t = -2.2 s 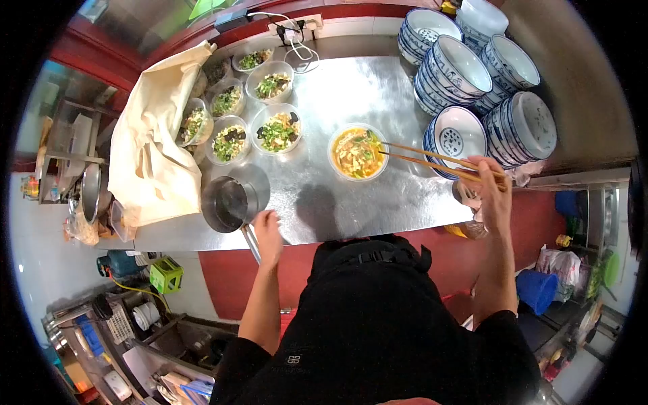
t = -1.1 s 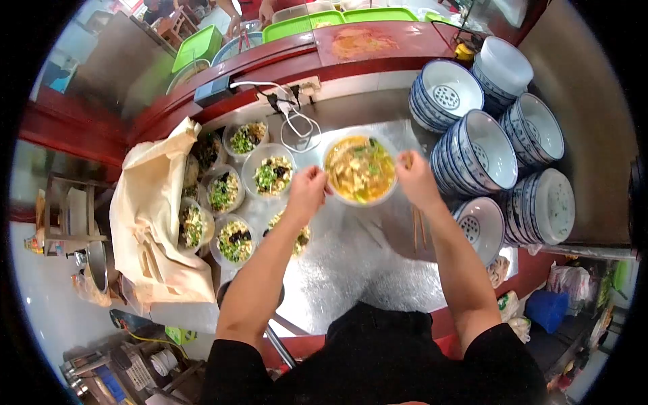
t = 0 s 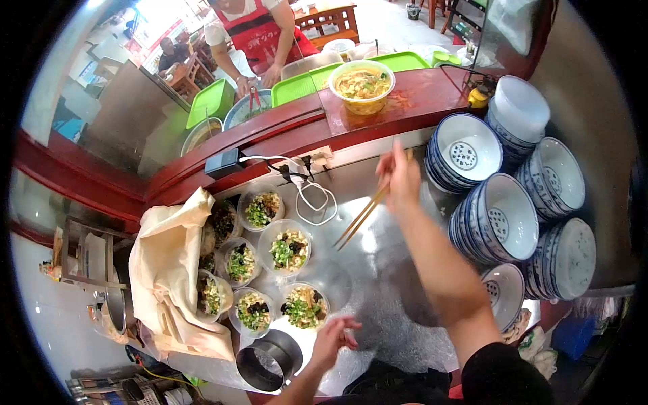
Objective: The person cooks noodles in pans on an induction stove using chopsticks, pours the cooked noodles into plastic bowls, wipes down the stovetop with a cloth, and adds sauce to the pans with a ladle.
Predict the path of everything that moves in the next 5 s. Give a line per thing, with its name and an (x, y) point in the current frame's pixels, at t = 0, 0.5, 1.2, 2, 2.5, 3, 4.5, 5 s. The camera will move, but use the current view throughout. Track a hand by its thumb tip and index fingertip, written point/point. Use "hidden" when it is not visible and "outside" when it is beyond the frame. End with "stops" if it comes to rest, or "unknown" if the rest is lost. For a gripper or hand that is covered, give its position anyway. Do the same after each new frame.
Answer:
long wooden chopsticks: (369, 208) (349, 381) (255, 402) outside outside outside hidden hidden
steel saucepan with long handle: (267, 361) (267, 361) (267, 361) (273, 377) outside outside hidden hidden
beige wiping cloth: (516, 326) (516, 326) (482, 341) (397, 347) (303, 391) hidden outside outside
left hand: (340, 317)/(350, 314) (355, 372)/(367, 358) outside outside outside outside unknown
right hand: (397, 144)/(383, 159) (405, 367)/(389, 370) (468, 355)/(482, 340) (386, 358)/(385, 346) (319, 397)/(306, 395) (322, 402)/(313, 396) outside outside

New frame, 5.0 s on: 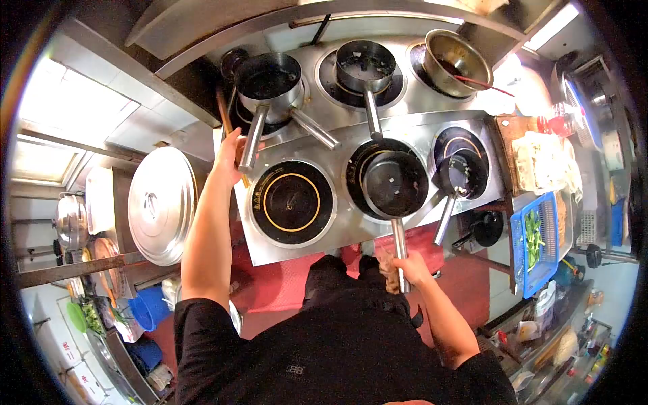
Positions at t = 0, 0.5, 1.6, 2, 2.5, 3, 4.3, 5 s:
long wooden chopsticks: (228, 127) (283, 233) (352, 220) (364, 220) (379, 240) (411, 230) hidden hidden
beige wiping cloth: (391, 271) (432, 173) (448, 258) (458, 256) (466, 187) (462, 251) hidden (492, 168)
steel saucepan with dark interior: (395, 185) (409, 71) (367, 50) stops
steel saucepan with food scraps: (464, 175) (464, 175) (464, 175) (468, 171) (420, 97) (417, 91) stops
left hand: (240, 130)/(254, 139) (283, 260)/(290, 267) (343, 246)/(348, 248) (368, 248)/(370, 251) (389, 268)/(392, 270) (418, 236)/(423, 237) (348, 263)/(344, 268) (341, 234)/(350, 235)
right hand: (394, 263)/(394, 263) (431, 158)/(429, 161) (442, 231)/(450, 243) (460, 240)/(455, 241) (461, 173)/(459, 178) (456, 234)/(453, 232) (565, 249)/(566, 245) (490, 167)/(492, 164)

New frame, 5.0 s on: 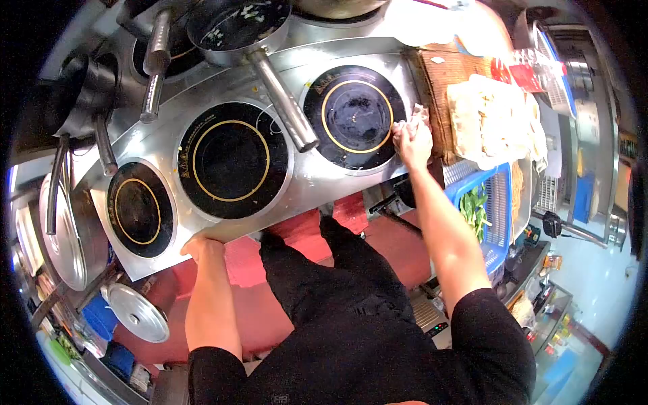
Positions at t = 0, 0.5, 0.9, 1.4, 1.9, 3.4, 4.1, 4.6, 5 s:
beige wiping cloth: (410, 126) (362, 100) (263, 106) (273, 97) (277, 113) (215, 163) (320, 72) (376, 108) (231, 111)
right hand: (406, 124)/(410, 119) (373, 98)/(375, 81) (279, 110)/(281, 97) (279, 91)/(276, 76) (290, 125)/(296, 101) (231, 179)/(226, 155) (335, 91)/(331, 69) (373, 133)/(377, 110) (243, 136)/(231, 116)

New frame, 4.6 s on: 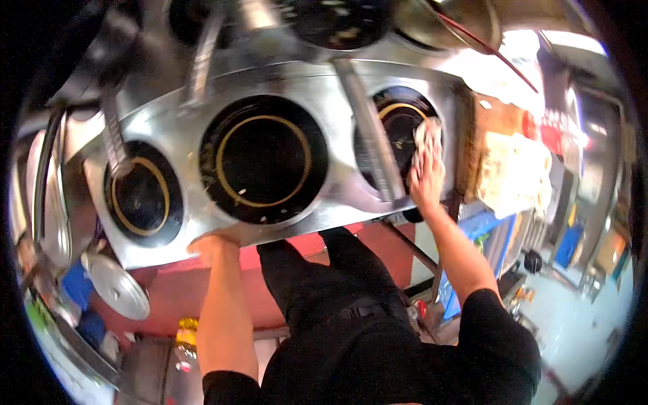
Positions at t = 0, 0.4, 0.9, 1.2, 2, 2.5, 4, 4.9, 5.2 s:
beige wiping cloth: (426, 142) (283, 109) (165, 148) (170, 200) (126, 149) (112, 226) (108, 124) (150, 170) (120, 162)
left hand: (189, 247)/(212, 240) (186, 251)/(212, 245) (185, 249)/(211, 246) (187, 249)/(211, 242) (120, 266)/(138, 254) (121, 265)/(141, 256) stops
right hand: (416, 164)/(427, 145) (290, 141)/(282, 115) (170, 144)/(165, 133) (184, 198)/(170, 204) (132, 163)/(124, 143) (123, 226)/(112, 229) (106, 145)/(92, 133) (135, 174)/(131, 157) (109, 183)/(98, 177)

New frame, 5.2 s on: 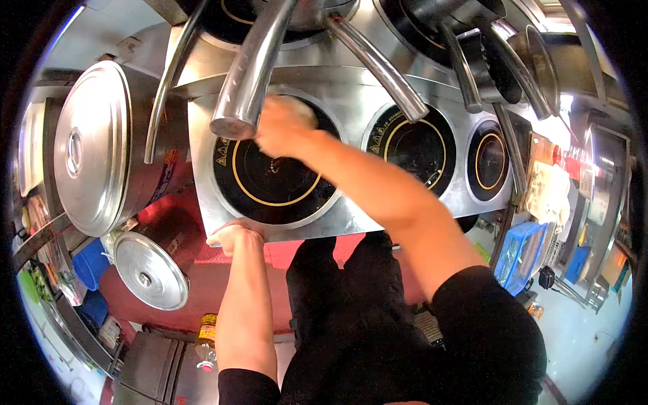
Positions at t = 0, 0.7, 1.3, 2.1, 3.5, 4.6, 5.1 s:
beige wiping cloth: (292, 111) (328, 124) (357, 184) (468, 158) (398, 236) (345, 232) (294, 165)
left hand: (212, 241)/(239, 236) (210, 243)/(236, 235) (210, 242)/(234, 236) (218, 245)/(237, 245) (360, 222)/(371, 216) (248, 245)/(252, 249) (237, 239)/(244, 228)
right hand: (261, 131)/(240, 119) (284, 128)/(269, 118) (380, 191)/(364, 185) (467, 172)/(468, 161) (403, 243)/(400, 231) (349, 249)/(339, 240) (307, 193)/(300, 190)

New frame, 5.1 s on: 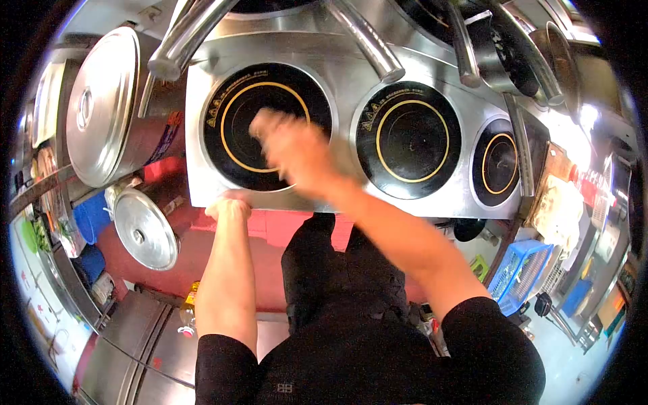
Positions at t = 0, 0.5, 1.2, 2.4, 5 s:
beige wiping cloth: (273, 130) (390, 124) (436, 132) (466, 119) (488, 169)
left hand: (219, 201)/(228, 192) (209, 208)/(223, 200) (211, 207)/(228, 198) (208, 201)/(223, 191) (240, 215)/(233, 215)
right hand: (284, 159)/(277, 155) (376, 146)/(379, 132) (437, 108)/(439, 102) (452, 110)/(463, 105) (488, 179)/(489, 169)

